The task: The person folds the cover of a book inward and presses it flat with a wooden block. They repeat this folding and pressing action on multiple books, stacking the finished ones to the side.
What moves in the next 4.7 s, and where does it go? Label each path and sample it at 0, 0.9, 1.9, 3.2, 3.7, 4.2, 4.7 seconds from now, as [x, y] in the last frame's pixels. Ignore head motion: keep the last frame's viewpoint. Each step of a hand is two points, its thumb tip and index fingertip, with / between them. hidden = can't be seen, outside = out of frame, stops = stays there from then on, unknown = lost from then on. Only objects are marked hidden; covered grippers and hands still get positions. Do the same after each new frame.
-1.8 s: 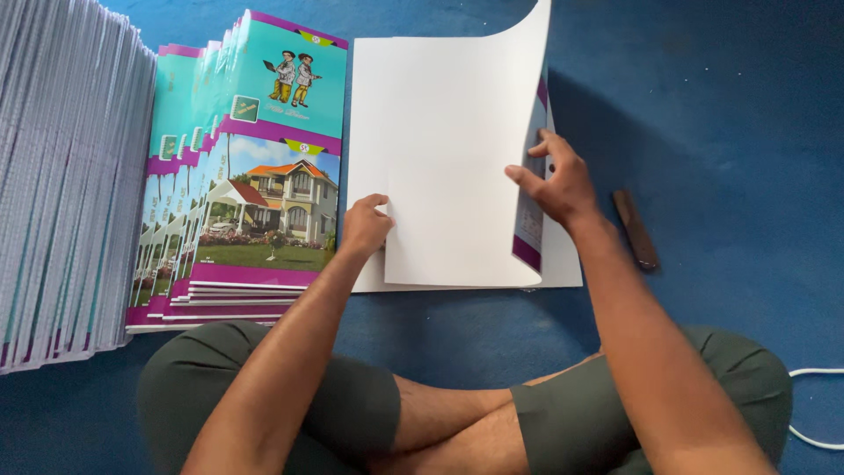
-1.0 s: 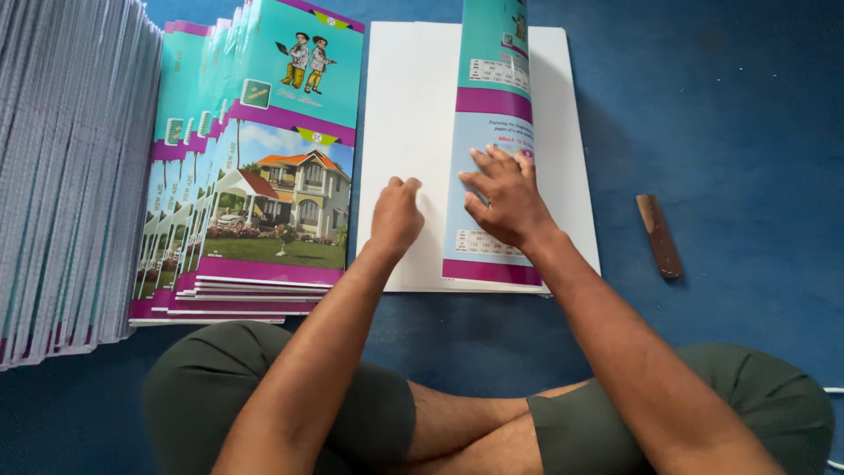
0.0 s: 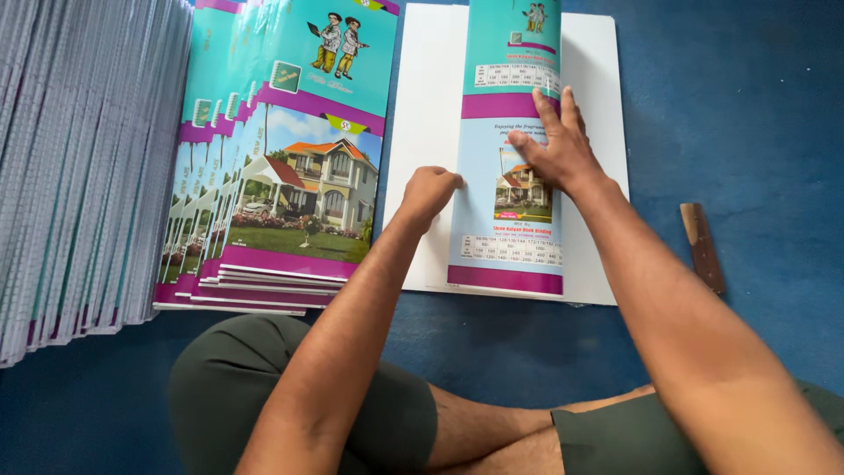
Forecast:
left hand: [461, 181]/[458, 186] [441, 171]/[431, 160] [439, 172]/[429, 161] [480, 172]/[485, 142] [480, 187]/[494, 150] [484, 183]/[494, 147] [484, 177]/[491, 150]
right hand: [510, 136]/[538, 91] [490, 151]/[516, 105] [480, 155]/[506, 108] [501, 157]/[522, 112] [501, 155]/[538, 110] [507, 155]/[538, 115] [602, 158]/[599, 146]

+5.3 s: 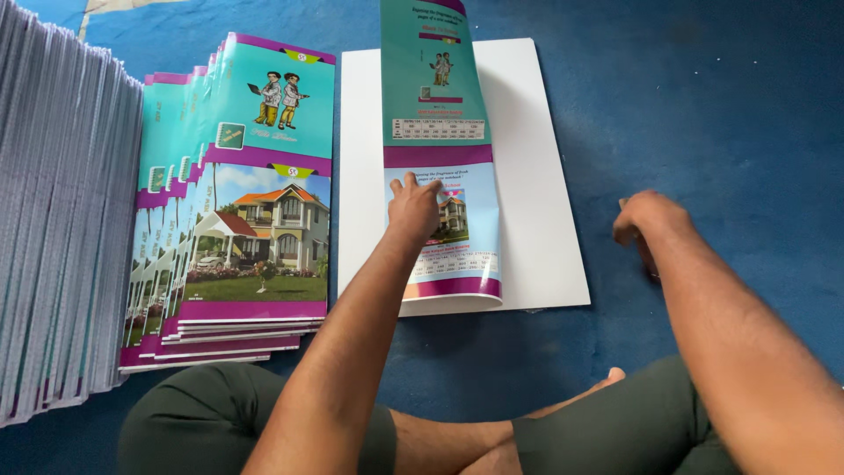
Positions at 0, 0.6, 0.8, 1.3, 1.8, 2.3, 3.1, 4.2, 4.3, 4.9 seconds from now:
brown wooden block: [648, 257] [634, 237] [603, 205] [497, 191] [487, 166] [481, 117] [473, 74] [477, 32] [474, 32] [474, 79]
right hand: [626, 236]/[644, 212] [632, 231]/[641, 224] [600, 210]/[609, 201] [519, 201]/[489, 180] [502, 181]/[486, 160] [494, 138]/[481, 114] [487, 99]/[479, 74] [486, 59]/[498, 31] [483, 61]/[490, 33] [482, 109]/[473, 82]

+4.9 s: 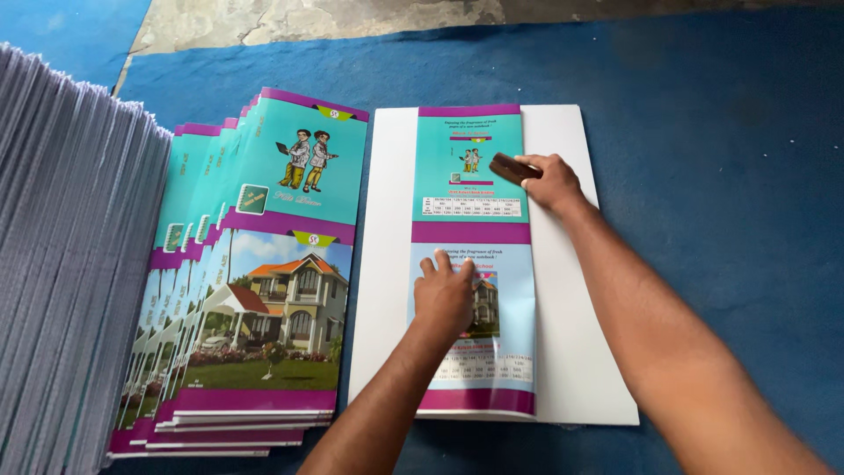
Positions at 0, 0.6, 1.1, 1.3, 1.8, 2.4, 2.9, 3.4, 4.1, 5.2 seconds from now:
notebook with teal and purple cover: [471, 240] [470, 243] [472, 243] [471, 243] [473, 245] [473, 249] [474, 252] [478, 257] [467, 257] [390, 254]
brown wooden block: [520, 172] [523, 237] [524, 295] [525, 313] [532, 365] [548, 403] [603, 344] [667, 343] [694, 369] [694, 369]
left hand: [462, 295]/[469, 262] [459, 312]/[467, 261] [459, 307]/[465, 256] [460, 308]/[466, 257] [464, 305]/[468, 254] [464, 303]/[465, 265] [483, 314]/[487, 303] [540, 358]/[506, 305] [521, 364]/[496, 307] [359, 315]/[372, 275]
right hand: [522, 184]/[514, 153] [527, 244]/[513, 215] [534, 300]/[510, 271] [537, 316]/[510, 288] [555, 366]/[519, 341] [574, 395]/[540, 379] [592, 339]/[580, 311] [659, 325]/[670, 318] [590, 340]/[621, 311] [590, 338]/[618, 314]

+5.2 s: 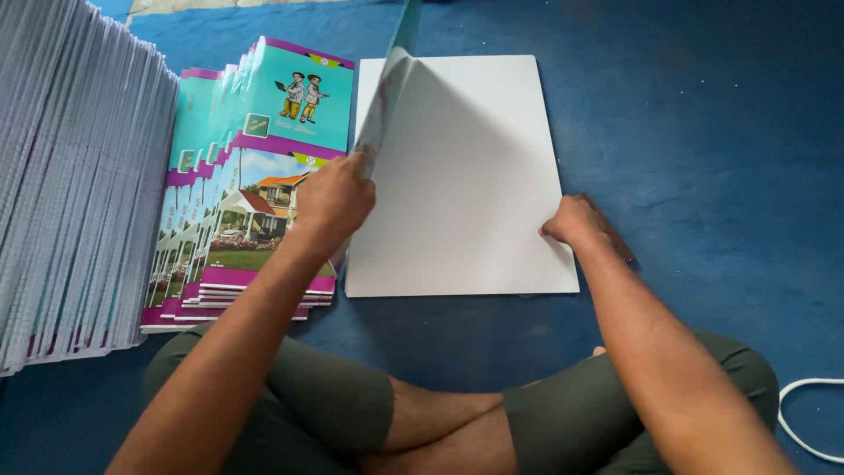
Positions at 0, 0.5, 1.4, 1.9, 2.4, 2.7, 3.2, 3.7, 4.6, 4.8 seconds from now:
notebook with teal and purple cover: [378, 139] [320, 143] [289, 162] stops
left hand: [356, 185]/[365, 158] [276, 188]/[285, 148] [238, 225]/[242, 199] [248, 221]/[242, 200] [323, 204]/[326, 199] [333, 217]/[336, 208] [352, 212]/[337, 207] [359, 222]/[352, 204] [397, 229]/[387, 203] [399, 231]/[389, 205]
right hand: [541, 230]/[563, 213] [542, 232]/[566, 216] [543, 233]/[566, 216] [539, 230]/[578, 205] [535, 229]/[574, 206] [538, 223]/[569, 203] [545, 207]/[557, 194] [549, 212]/[568, 193] [522, 151]/[542, 140] [509, 164]/[513, 137]

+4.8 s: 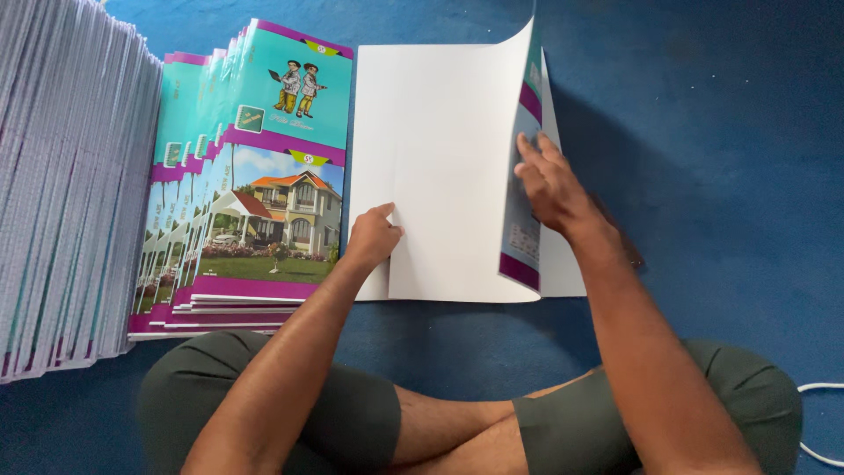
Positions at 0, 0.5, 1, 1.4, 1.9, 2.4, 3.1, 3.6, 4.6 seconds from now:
notebook with teal and purple cover: [475, 174] [483, 163] [464, 151] [455, 149] [455, 154] stops
left hand: [401, 229]/[390, 202] [405, 226]/[392, 216] [409, 183]/[409, 199] [418, 188]/[416, 198] [409, 195]/[384, 184] [408, 204]/[385, 193] [393, 200]/[386, 191] [406, 197]/[411, 188] [437, 219]/[445, 169]
right hand: [521, 164]/[525, 133] [466, 196]/[470, 158] [432, 211]/[431, 178] [431, 189]/[435, 162] [449, 171]/[477, 126] [444, 181]/[470, 134] [439, 183]/[465, 137] [438, 183]/[462, 141] [455, 184]/[471, 142]

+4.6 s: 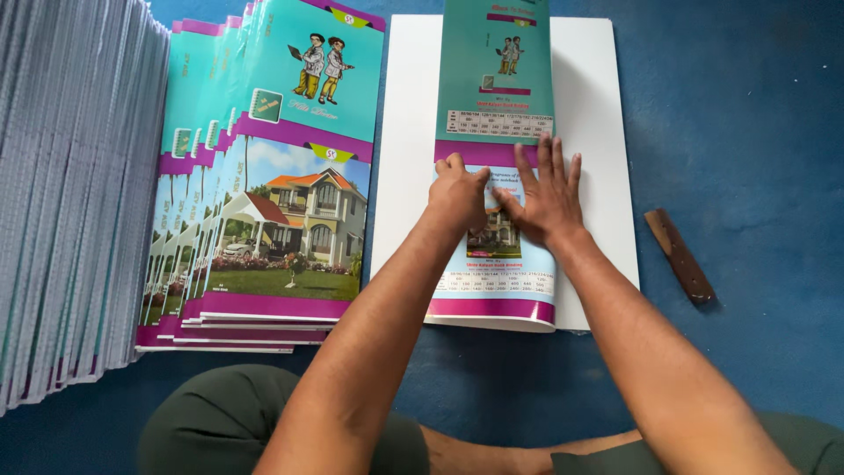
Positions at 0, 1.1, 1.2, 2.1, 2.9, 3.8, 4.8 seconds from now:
brown wooden block: [679, 256] hidden hidden [570, 199] [555, 145] [555, 67] [558, 48]
left hand: [473, 228]/[485, 170] [497, 232]/[485, 170] [494, 235]/[484, 171] [492, 238]/[484, 171] [493, 235]/[487, 173] [496, 237]/[487, 176] [484, 217]/[484, 171]
right hand: [497, 191]/[519, 141] [632, 213]/[651, 178] [639, 228]/[676, 187] [586, 205]/[557, 179] [563, 156]/[544, 133] [560, 81]/[550, 53] [561, 62]/[559, 28]

